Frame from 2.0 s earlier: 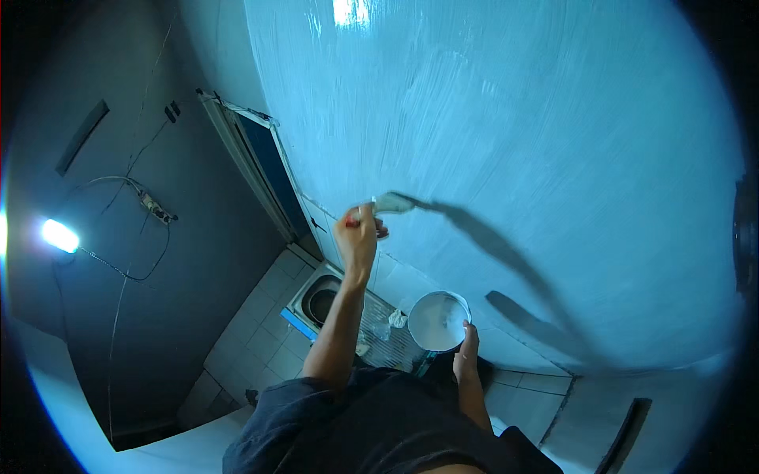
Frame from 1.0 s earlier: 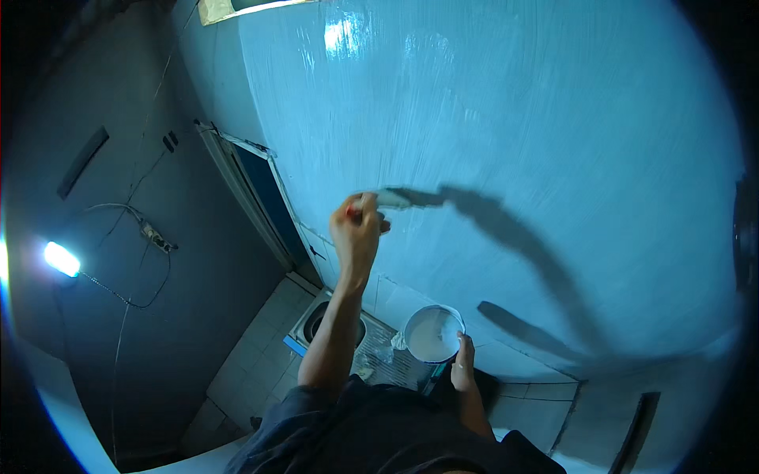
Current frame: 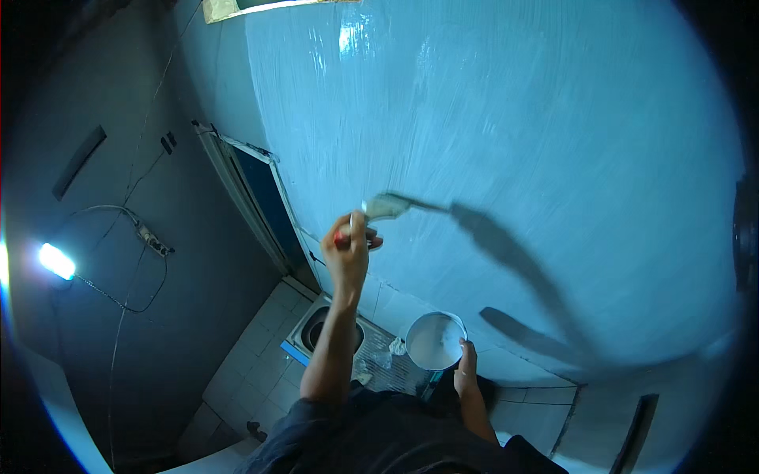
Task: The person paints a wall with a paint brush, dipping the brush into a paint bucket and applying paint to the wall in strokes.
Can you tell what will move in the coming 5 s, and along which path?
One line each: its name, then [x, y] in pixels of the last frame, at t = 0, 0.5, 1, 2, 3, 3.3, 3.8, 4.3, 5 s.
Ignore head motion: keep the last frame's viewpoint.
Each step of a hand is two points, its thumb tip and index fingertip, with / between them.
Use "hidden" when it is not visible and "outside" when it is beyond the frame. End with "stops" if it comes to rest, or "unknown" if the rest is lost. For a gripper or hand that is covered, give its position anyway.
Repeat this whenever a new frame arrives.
wide paint brush with red-tipped handle: [372, 212] [390, 92] [361, 193] [373, 147] [384, 91] [371, 85] [373, 184] [408, 99] [391, 190]
small white paint bucket: [436, 340] [426, 343] [421, 341] [416, 340] [411, 339] [410, 340] [426, 340] [428, 344] [438, 344]
left hand: [356, 213]/[367, 216] [365, 105]/[378, 103] [350, 190]/[358, 194] [360, 140]/[372, 147] [375, 81]/[389, 94] [351, 100]/[362, 100] [367, 174]/[373, 183] [381, 120]/[391, 117] [374, 188]/[382, 193]
right hand: [459, 343]/[455, 343] [452, 346]/[448, 345] [446, 343]/[441, 343] [440, 343]/[438, 344] [435, 343]/[432, 346] [436, 344]/[432, 347] [452, 340]/[449, 343] [454, 344]/[449, 348] [463, 344]/[457, 344]

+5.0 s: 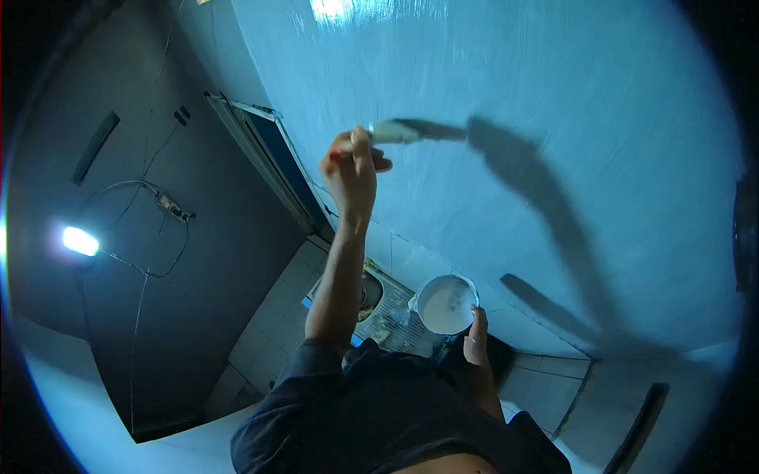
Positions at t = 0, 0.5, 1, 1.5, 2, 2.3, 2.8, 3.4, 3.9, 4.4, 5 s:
wide paint brush with red-tipped handle: [377, 135] [369, 198] [418, 261] [432, 286] [446, 279] [432, 265] [393, 292] [385, 208] [398, 234] [396, 230] [407, 205]
small white paint bucket: [447, 305] [439, 303] [430, 301] [426, 307] [430, 306] [429, 302] [441, 294] [448, 297] [457, 300] [449, 304] [449, 308]
left hand: [355, 134]/[369, 140] [348, 206]/[359, 206] [417, 260]/[415, 254] [442, 284]/[438, 277] [446, 281]/[456, 277] [430, 266]/[433, 261] [375, 302]/[381, 305] [380, 221]/[385, 223] [394, 243]/[394, 247] [392, 230]/[391, 241] [397, 217]/[401, 223]
right hand: [473, 307]/[468, 307] [467, 305]/[462, 303] [447, 311]/[458, 293] [456, 305]/[452, 295] [456, 310]/[457, 298] [460, 297]/[455, 294] [469, 292]/[458, 289] [458, 318]/[475, 294] [487, 305]/[478, 301] [475, 310]/[471, 302] [478, 311]/[471, 309]

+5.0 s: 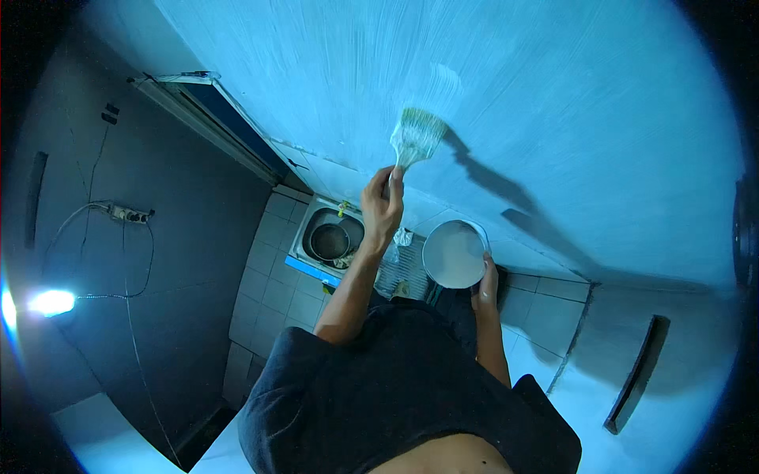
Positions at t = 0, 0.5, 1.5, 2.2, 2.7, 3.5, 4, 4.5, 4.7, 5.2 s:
wide paint brush with red-tipped handle: [407, 155] [389, 203] [402, 155] [388, 179] [390, 138] [386, 169] [420, 39] [385, 175] [378, 194] [375, 187]
small white paint bucket: [455, 254] [467, 260] [460, 267] [453, 277] [442, 268] [446, 270] [441, 265] [452, 274] [451, 276] [446, 272]
left hand: [399, 172]/[401, 176] [386, 208]/[386, 213] [396, 168]/[400, 167] [384, 184]/[385, 201] [379, 156]/[384, 156] [382, 178]/[388, 194] [398, 81]/[425, 83] [379, 188]/[384, 195] [372, 205]/[374, 205] [368, 192]/[368, 203]
right hand: [487, 255]/[478, 251] [497, 265]/[488, 261] [491, 272]/[482, 268] [482, 284]/[474, 276] [474, 272]/[466, 267] [476, 276]/[468, 272] [471, 272]/[463, 270] [480, 281]/[472, 277] [478, 280]/[470, 276] [473, 278]/[468, 273]

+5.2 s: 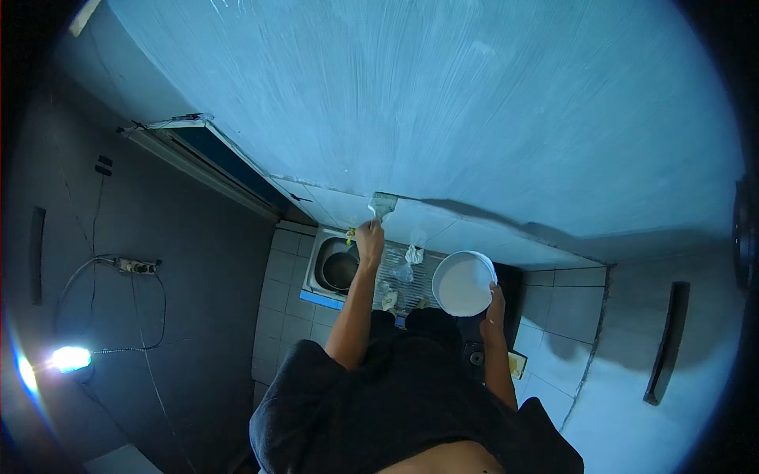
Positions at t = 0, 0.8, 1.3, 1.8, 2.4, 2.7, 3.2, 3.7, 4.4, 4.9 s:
wide paint brush with red-tipped handle: [379, 212] [372, 193] [408, 75] [406, 184] [459, 103] [425, 201] [490, 93] [431, 186] [411, 229] [377, 181]
small white paint bucket: [464, 283] [452, 275] [468, 264] [476, 263] [471, 263] [482, 266] [478, 264] [488, 272] [491, 277] [484, 275]
left hand: [374, 218]/[375, 229] [366, 209]/[372, 218] [396, 120]/[418, 119] [401, 202]/[409, 210] [456, 136]/[466, 141] [421, 216]/[427, 221] [492, 134]/[496, 132] [429, 204]/[435, 210] [407, 241]/[410, 252] [372, 196]/[379, 204]
right hand: [491, 283]/[485, 279] [484, 275]/[475, 272] [493, 278]/[491, 260] [505, 263]/[496, 259] [502, 264]/[495, 261] [512, 266]/[501, 265] [505, 271]/[503, 258] [514, 274]/[506, 270] [512, 282]/[511, 275] [511, 272]/[502, 270]

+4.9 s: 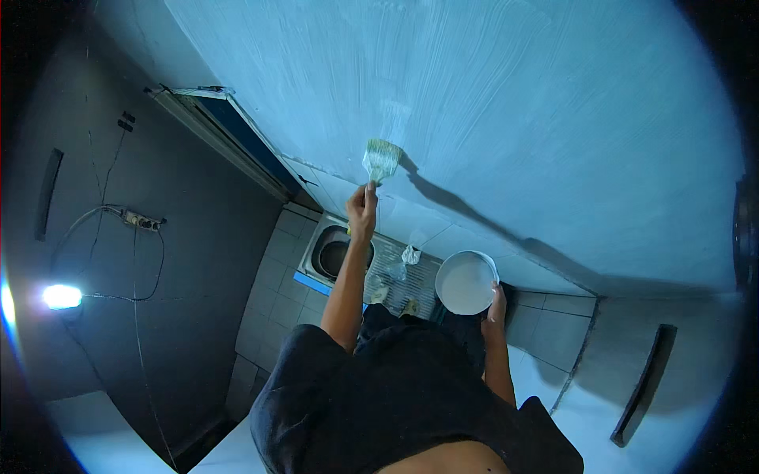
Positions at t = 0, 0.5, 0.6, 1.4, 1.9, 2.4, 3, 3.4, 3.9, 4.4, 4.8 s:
wide paint brush with red-tipped handle: [376, 173] [362, 171] [359, 144] [366, 212] [366, 126] [361, 117] [364, 210] [362, 183] [363, 212] [366, 179] [361, 97]
small white paint bucket: [467, 282] [451, 276] [452, 274] [452, 273] [444, 268] [449, 267] [450, 276] [447, 273] [445, 275] [428, 272] [425, 270]
left hand: [368, 186]/[374, 196] [358, 174]/[359, 187] [349, 154]/[355, 172] [366, 215]/[364, 223] [353, 135]/[360, 161] [347, 138]/[360, 147] [362, 216]/[361, 226] [350, 194]/[357, 208] [358, 217]/[357, 229] [358, 184]/[357, 204] [349, 129]/[369, 131]
right hand: [494, 283]/[486, 280] [483, 275]/[478, 271] [481, 276]/[476, 271] [474, 283]/[478, 271] [467, 275]/[471, 263] [479, 265]/[470, 262] [473, 283]/[476, 273] [476, 271]/[468, 267] [466, 280]/[469, 271] [459, 272]/[453, 270] [437, 288]/[450, 270]

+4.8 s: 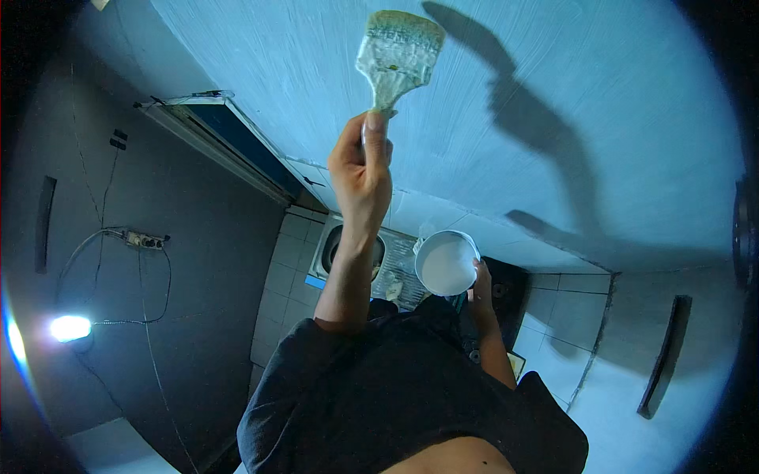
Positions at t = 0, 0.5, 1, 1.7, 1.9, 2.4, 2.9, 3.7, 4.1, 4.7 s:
wide paint brush with red-tipped handle: [387, 88] [411, 213] [390, 186] [382, 181] [378, 150] [377, 190] [418, 226] [444, 251] [398, 234] [382, 202]
small white paint bucket: [447, 263] [459, 273] [453, 272] [449, 271] [446, 270] [438, 262] [423, 263] [430, 264] [432, 259] [447, 263]
left hand: [378, 122]/[396, 124] [405, 223]/[407, 227] [382, 203]/[388, 207] [377, 183]/[378, 199] [367, 166]/[377, 179] [369, 201]/[368, 205] [417, 229]/[409, 217] [442, 249]/[446, 237] [384, 227]/[380, 235] [378, 213]/[385, 219]
right hand: [461, 280]/[473, 261] [488, 274]/[480, 272] [478, 277]/[475, 270] [479, 270]/[472, 268] [476, 270]/[472, 266] [468, 262]/[461, 255] [451, 269]/[453, 253] [461, 253]/[452, 246] [470, 256]/[459, 250] [479, 265]/[472, 258]

